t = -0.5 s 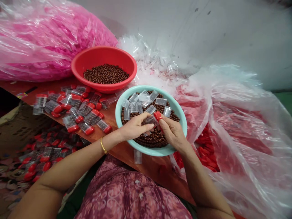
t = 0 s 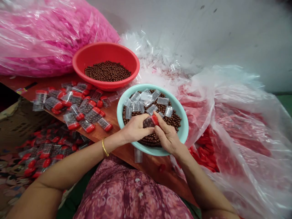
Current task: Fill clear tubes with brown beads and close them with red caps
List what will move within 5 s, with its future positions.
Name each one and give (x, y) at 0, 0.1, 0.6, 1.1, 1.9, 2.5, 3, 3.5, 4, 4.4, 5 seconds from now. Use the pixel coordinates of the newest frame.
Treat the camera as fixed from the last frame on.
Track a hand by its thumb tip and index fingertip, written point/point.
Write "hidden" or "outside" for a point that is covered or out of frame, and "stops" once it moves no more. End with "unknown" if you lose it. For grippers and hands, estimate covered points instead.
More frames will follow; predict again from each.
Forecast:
clear plastic tube: (149, 122) (150, 123) (152, 132) (129, 123) hidden hidden hidden hidden hidden hidden hidden
red cap: (155, 119) (156, 119) (158, 132) (134, 118) hidden hidden hidden hidden hidden hidden hidden
clear plastic tube: hidden hidden hidden hidden hidden hidden (165, 115) (156, 121) stops
red cap: hidden hidden hidden (160, 127) (168, 119) (181, 114) (198, 114) (195, 115) (178, 122) (171, 121) (164, 118)
left hand: (155, 128)/(151, 126) (157, 129)/(152, 127) (153, 140)/(150, 140) (140, 127)/(137, 121) (147, 121)/(148, 121) (154, 122)/(153, 124) (166, 123)/(168, 118) (159, 130)/(157, 123) (158, 130)/(155, 125) (160, 131)/(156, 126) (157, 127)/(158, 123)
right hand: (155, 127)/(151, 111) (158, 125)/(150, 113) (155, 110)/(141, 104) (172, 101)/(156, 102) (167, 121)/(165, 118) (171, 117)/(169, 117) (184, 112)/(180, 114) (180, 115)/(180, 116) (167, 120)/(165, 121) (159, 124)/(161, 122) (163, 116)/(164, 118)

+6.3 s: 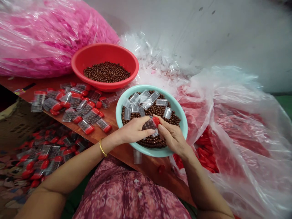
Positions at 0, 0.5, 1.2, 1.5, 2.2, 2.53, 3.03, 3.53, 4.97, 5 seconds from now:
clear plastic tube: (149, 125) (149, 129) (146, 126) (147, 134) (97, 111) hidden hidden hidden hidden hidden
red cap: (156, 121) (155, 126) (149, 123) (152, 132) (99, 106) hidden hidden hidden hidden hidden
left hand: (155, 131)/(153, 128) (154, 136)/(149, 134) (151, 134)/(143, 134) (148, 140)/(145, 139) (109, 114)/(104, 111) (125, 117)/(124, 114) (160, 128)/(146, 123) (150, 124)/(150, 127) (155, 129)/(154, 127) (156, 129)/(154, 127)
right hand: (158, 126)/(150, 116) (156, 132)/(148, 128) (151, 126)/(145, 117) (157, 107)/(141, 105) (153, 125)/(152, 126) (152, 130)/(153, 129) (202, 145)/(199, 142) (201, 124)/(206, 119) unknown

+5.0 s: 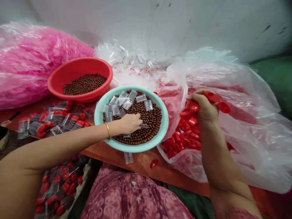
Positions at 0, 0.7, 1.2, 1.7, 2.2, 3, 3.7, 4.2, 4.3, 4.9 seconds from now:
handful of red caps: (210, 103) (145, 124) (145, 124) (145, 124) (145, 124) hidden hidden hidden hidden hidden
clear plastic tube: (143, 126) (141, 117) (139, 109) (134, 122) (128, 120) (129, 123) (131, 125) (131, 127) stops
red cap: hidden hidden (165, 113) (157, 115) (149, 117) (135, 120) (134, 123) (132, 125) (132, 125) (133, 111)
left hand: (139, 127)/(138, 125) (144, 120)/(144, 119) (143, 115)/(143, 108) (137, 125)/(136, 124) (132, 123)/(133, 122) (132, 125)/(131, 127) (134, 128)/(132, 129) (134, 134)/(132, 133) (136, 133)/(133, 132) (135, 134)/(133, 131)
right hand: (189, 93)/(189, 96) (157, 88)/(154, 90) (164, 98)/(159, 102) (140, 115)/(138, 113) (144, 107)/(142, 110) (129, 111)/(126, 112) (128, 115)/(124, 115) (123, 126)/(121, 117) (129, 116)/(119, 115) (135, 114)/(135, 113)

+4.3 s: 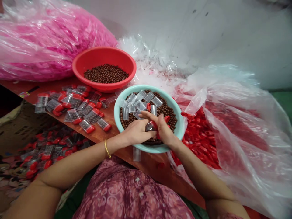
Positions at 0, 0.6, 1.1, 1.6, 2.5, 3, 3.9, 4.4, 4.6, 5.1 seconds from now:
clear plastic tube: (150, 126) (150, 127) (147, 122) (150, 127) (152, 133) (150, 135) hidden hidden hidden hidden
red cap: (155, 125) (159, 111) (152, 118) (155, 125) (157, 131) (156, 134) hidden hidden hidden hidden
red cap: hidden hidden hidden hidden hidden hidden hidden hidden (164, 111) (176, 106)
left hand: (155, 133)/(150, 131) (154, 133)/(152, 130) (155, 128)/(152, 123) (150, 133)/(148, 131) (152, 139)/(150, 139) (151, 139)/(150, 135) (139, 123)/(138, 126) (143, 122)/(141, 123) (147, 123)/(146, 123) (162, 113)/(163, 112)
right hand: (157, 115)/(140, 111) (163, 115)/(159, 113) (157, 124)/(150, 115) (158, 133)/(154, 119) (170, 116)/(153, 116) (156, 111)/(141, 103) (159, 118)/(162, 119) (163, 112)/(162, 115) (166, 112)/(164, 113) (173, 111)/(171, 107)

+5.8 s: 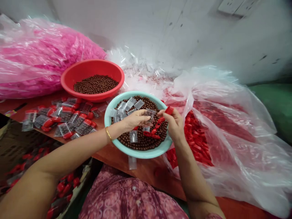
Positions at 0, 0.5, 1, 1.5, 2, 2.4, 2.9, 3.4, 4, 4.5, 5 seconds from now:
clear plastic tube: (150, 114) (147, 108) (148, 110) (149, 110) (151, 113) (150, 116) (152, 126) (153, 126) (152, 129) hidden hidden
red cap: (169, 111) (169, 105) (168, 99) (165, 102) (157, 109) (156, 113) (158, 124) (157, 125) (157, 127) hidden hidden
red cap: hidden hidden hidden hidden hidden hidden hidden hidden hidden (158, 127) (154, 121)
left hand: (154, 119)/(154, 116) (151, 114)/(152, 108) (151, 117)/(151, 110) (153, 118)/(153, 112) (154, 119)/(155, 116) (154, 121)/(151, 120) (155, 132)/(150, 130) (158, 136)/(149, 136) (154, 133)/(149, 133) unknown
right hand: (163, 113)/(162, 114) (154, 115)/(153, 116) (160, 98)/(160, 101) (157, 104)/(155, 106) (161, 109)/(153, 104) (157, 116)/(151, 109) (158, 129)/(153, 118) (169, 108)/(154, 114) (170, 103)/(145, 100) (158, 128)/(154, 125) (159, 123)/(158, 123)

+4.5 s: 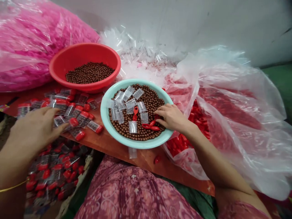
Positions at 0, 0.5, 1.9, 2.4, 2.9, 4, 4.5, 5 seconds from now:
clear plastic tube: hidden hidden (150, 107) (146, 108) (138, 107) (138, 117) stops
red cap: (157, 117) (154, 111) (167, 107) (155, 115) hidden (151, 106) (145, 105) (142, 104)
right hand: (158, 118)/(154, 115) (159, 113)/(158, 113) (166, 110)/(170, 112) (159, 118)/(151, 106) (153, 116)/(148, 110) (140, 112)/(141, 108) (138, 111)/(137, 106) (142, 106)/(135, 110)

